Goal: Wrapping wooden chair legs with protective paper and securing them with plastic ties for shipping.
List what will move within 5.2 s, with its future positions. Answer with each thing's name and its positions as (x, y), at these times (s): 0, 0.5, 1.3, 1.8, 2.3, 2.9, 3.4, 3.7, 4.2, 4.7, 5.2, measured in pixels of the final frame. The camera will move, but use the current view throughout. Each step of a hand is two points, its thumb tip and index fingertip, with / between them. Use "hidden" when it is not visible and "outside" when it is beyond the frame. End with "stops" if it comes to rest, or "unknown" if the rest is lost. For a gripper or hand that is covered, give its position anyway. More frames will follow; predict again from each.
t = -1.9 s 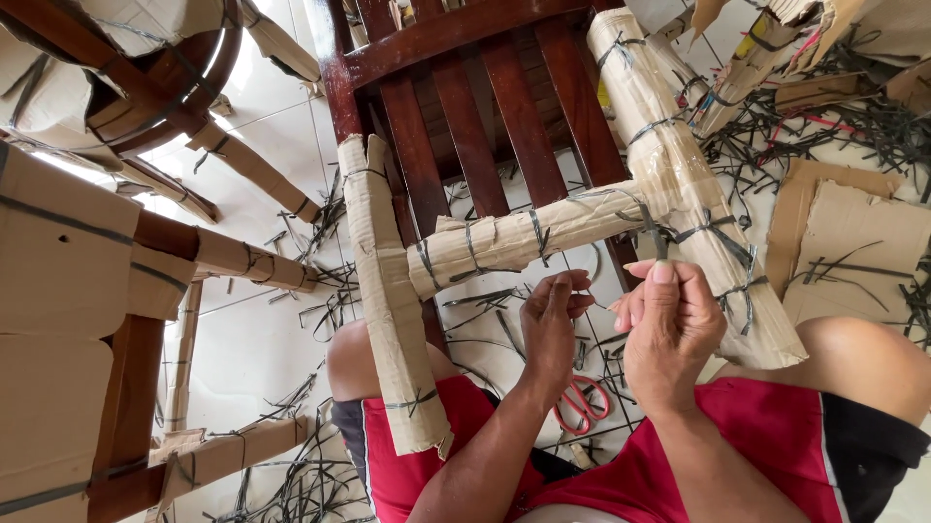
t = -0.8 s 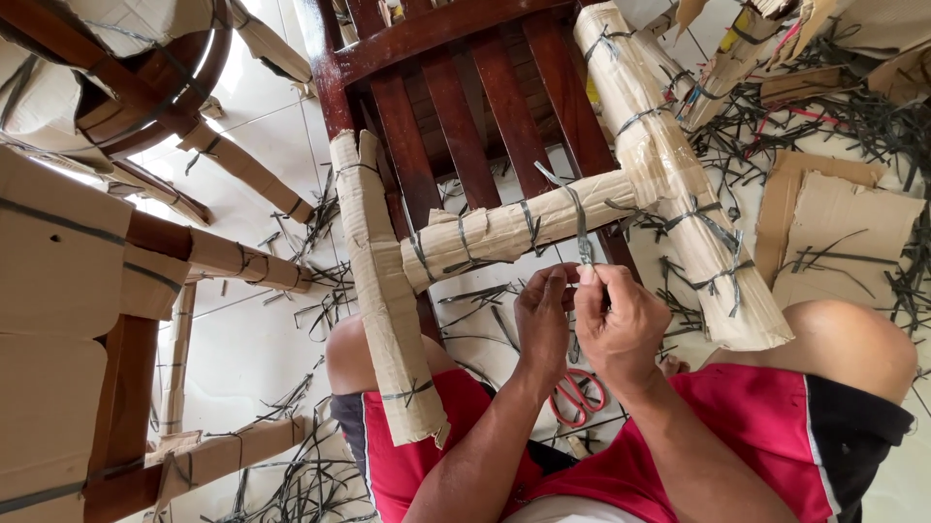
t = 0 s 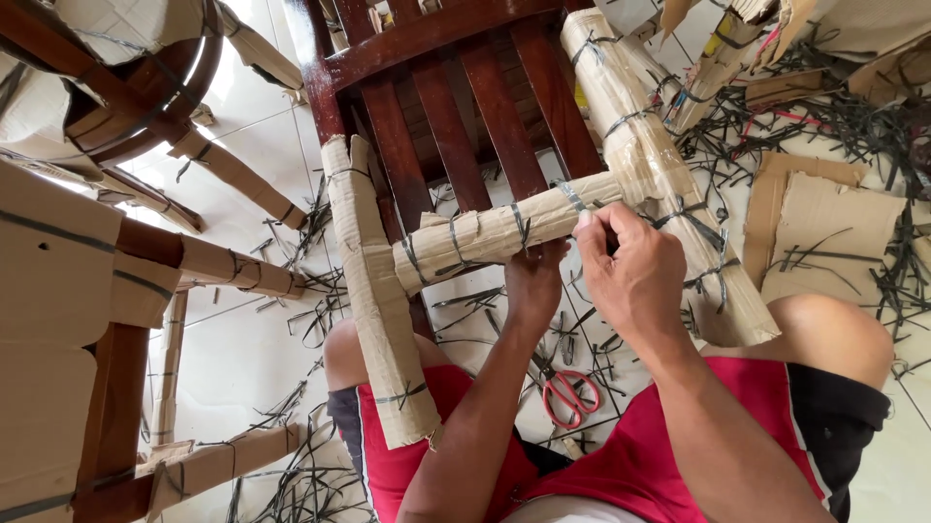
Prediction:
dark grey plastic tie strip: (576, 202) (577, 203) (569, 230) (576, 229) (568, 232) (569, 225) (565, 237) (566, 235) (568, 229) (578, 236) (573, 238)
left hand: (562, 232)/(563, 233) (564, 229)/(571, 243) (557, 256)/(567, 272) (578, 269)/(585, 279) (558, 244)/(562, 271) (558, 249)/(560, 255) (552, 256)/(555, 252) (558, 264)/(560, 254) (561, 260)/(561, 254) (576, 262)/(578, 257) (570, 249)/(573, 264)
right hand: (592, 220)/(589, 241) (594, 220)/(589, 239) (600, 277)/(596, 258) (576, 249)/(574, 251) (576, 290)/(572, 290) (590, 246)/(585, 237) (599, 251)/(591, 247) (579, 263)/(563, 250) (564, 259)/(564, 245) (603, 251)/(592, 260) (608, 254)/(594, 269)

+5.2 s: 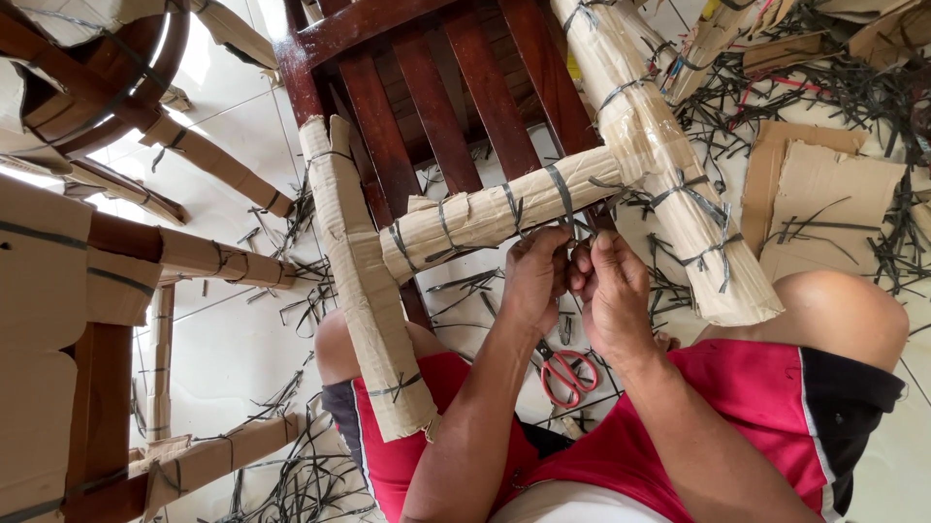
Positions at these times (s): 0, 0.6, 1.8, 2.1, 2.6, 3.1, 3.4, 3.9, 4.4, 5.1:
dark grey plastic tie strip: (569, 218) (563, 221) (572, 221) (571, 211) (576, 215) (580, 199) (581, 212) (579, 216) (577, 210) (572, 228)
left hand: (566, 229)/(569, 245) (559, 241)/(559, 243) (558, 241)/(556, 231) (560, 240)/(559, 232) (569, 236)/(572, 241) (559, 213)/(561, 237) (549, 219)/(557, 233) (579, 218)/(588, 212) (586, 218)/(589, 218) (570, 239)/(574, 218)
right hand: (605, 234)/(591, 249) (567, 228)/(563, 223) (610, 210)/(569, 225) (569, 232)/(565, 232) (602, 221)/(591, 245) (610, 190)/(602, 211) (600, 238)/(596, 257) (588, 251)/(581, 269) (577, 251)/(581, 255) (576, 268)/(565, 272)

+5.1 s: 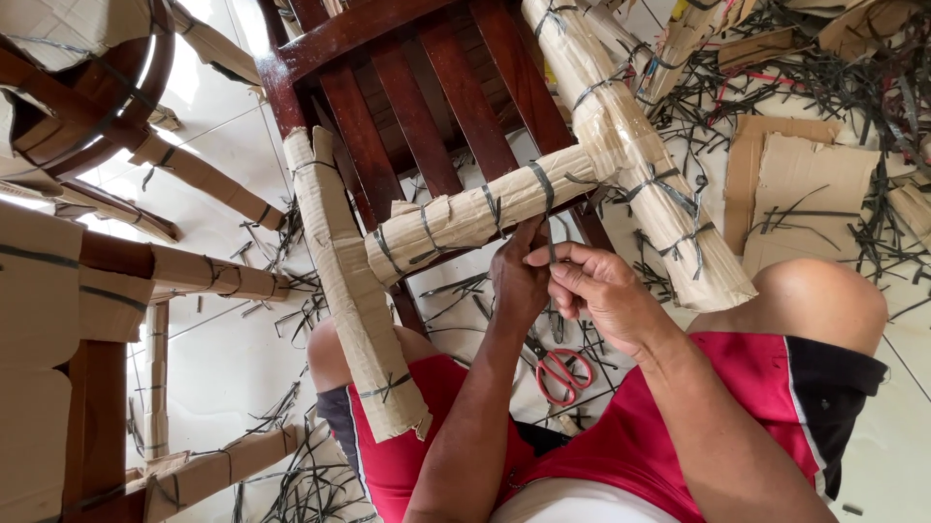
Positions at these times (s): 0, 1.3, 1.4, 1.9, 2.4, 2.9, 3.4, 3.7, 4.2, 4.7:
dark grey plastic tie strip: (548, 225) (566, 194) (565, 197) (559, 201) (556, 206) (549, 198) (545, 202) (550, 205) (555, 198) (557, 211)
left hand: (549, 236)/(552, 216) (545, 243)/(552, 234) (547, 248)/(552, 236) (526, 241)/(539, 256) (516, 218)/(518, 232) (541, 227)/(538, 245) (534, 214)/(552, 237) (510, 234)/(531, 243) (562, 206)/(560, 191) (553, 239)/(561, 226)
right hand: (554, 264)/(543, 268) (572, 223)/(562, 219) (570, 219)/(562, 216) (588, 221)/(574, 226) (578, 209)/(564, 225) (572, 194)/(559, 223) (583, 223)/(570, 236) (580, 225)/(571, 237) (592, 218)/(580, 232) (576, 238)/(567, 247)

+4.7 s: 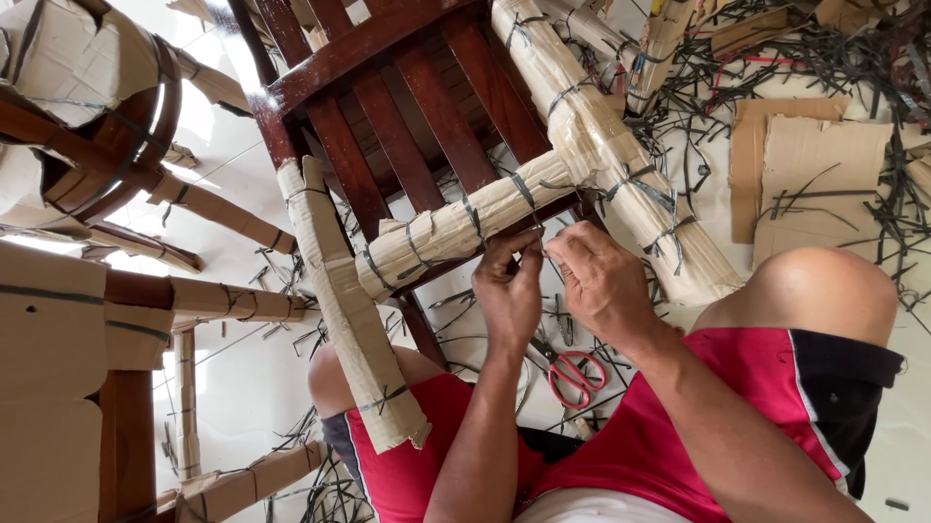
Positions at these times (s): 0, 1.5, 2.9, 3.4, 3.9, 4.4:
left hand: (536, 250)/(542, 237) (527, 238)/(529, 230) (507, 235)/(509, 259) (493, 245)/(500, 236) (553, 218)/(548, 214) (512, 224)/(544, 237)
right hand: (556, 247)/(549, 257) (551, 231)/(553, 227) (550, 201)/(551, 218) (529, 274)/(531, 281) (566, 367)/(551, 337) (572, 363)/(576, 354)

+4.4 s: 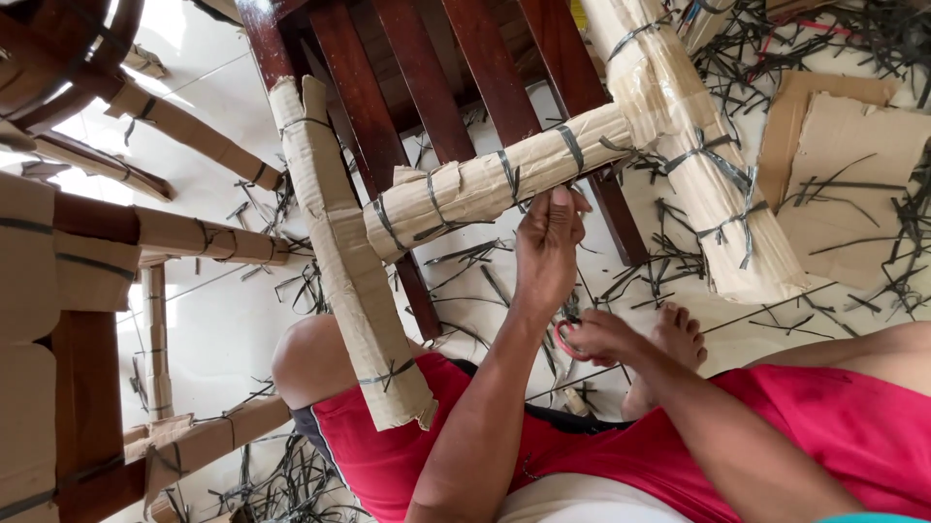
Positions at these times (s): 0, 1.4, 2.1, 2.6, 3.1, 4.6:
dark grey plastic tie strip: (570, 186) (559, 183) (527, 201) (577, 219) (519, 245) (447, 309)
red-handled scissors: (569, 328) (608, 262) (592, 298) (598, 339) (583, 323) (583, 323)
left hand: (558, 189)/(590, 208) (565, 188)/(567, 196) (523, 205)/(546, 219) (566, 230)/(591, 251) (509, 272)/(547, 279) (393, 269)/(340, 193)
right hand: (576, 342)/(578, 331) (614, 286)/(621, 241) (591, 307)/(605, 293) (588, 316)/(589, 289) (576, 320)/(550, 349) (481, 333)/(471, 346)

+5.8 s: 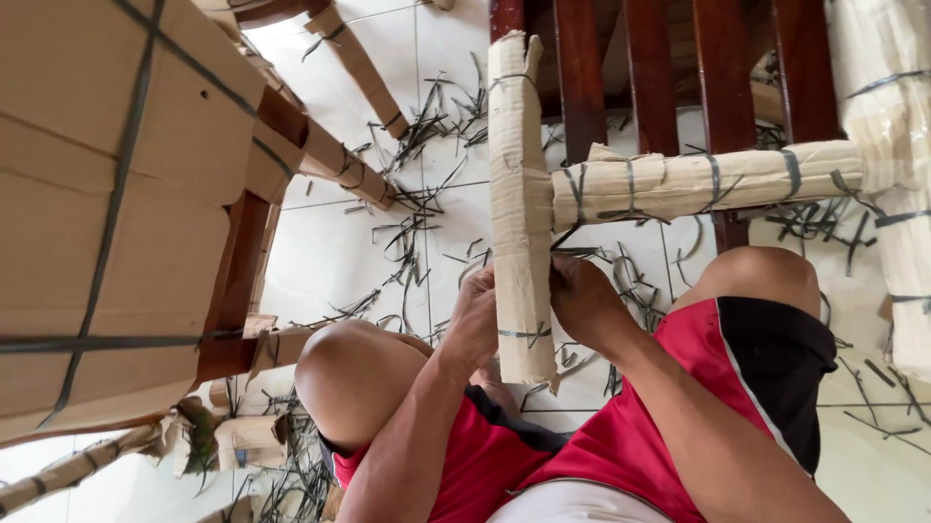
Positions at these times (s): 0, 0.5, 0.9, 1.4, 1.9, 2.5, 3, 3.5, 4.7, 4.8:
dark grey plastic tie strip: (564, 238) (554, 263) (559, 269) (511, 247) (536, 242) (498, 280) (513, 272) (512, 261) (498, 262) (497, 262)
left hand: (521, 276)/(527, 276) (474, 250)/(487, 255) (468, 240)/(481, 245) (536, 262)/(532, 278) (520, 246)/(532, 269) (516, 254)/(520, 246) (495, 251)/(512, 243) (490, 260)/(504, 248) (496, 266)/(498, 266) (494, 266)/(496, 263)
right hand: (542, 265)/(522, 283) (575, 272)/(560, 272) (579, 236)/(574, 263) (501, 217)/(510, 251) (574, 235)/(555, 199) (527, 266)/(534, 271) (529, 255)/(529, 256) (524, 246)/(493, 237) (510, 241)/(496, 259) (509, 241)/(501, 259)

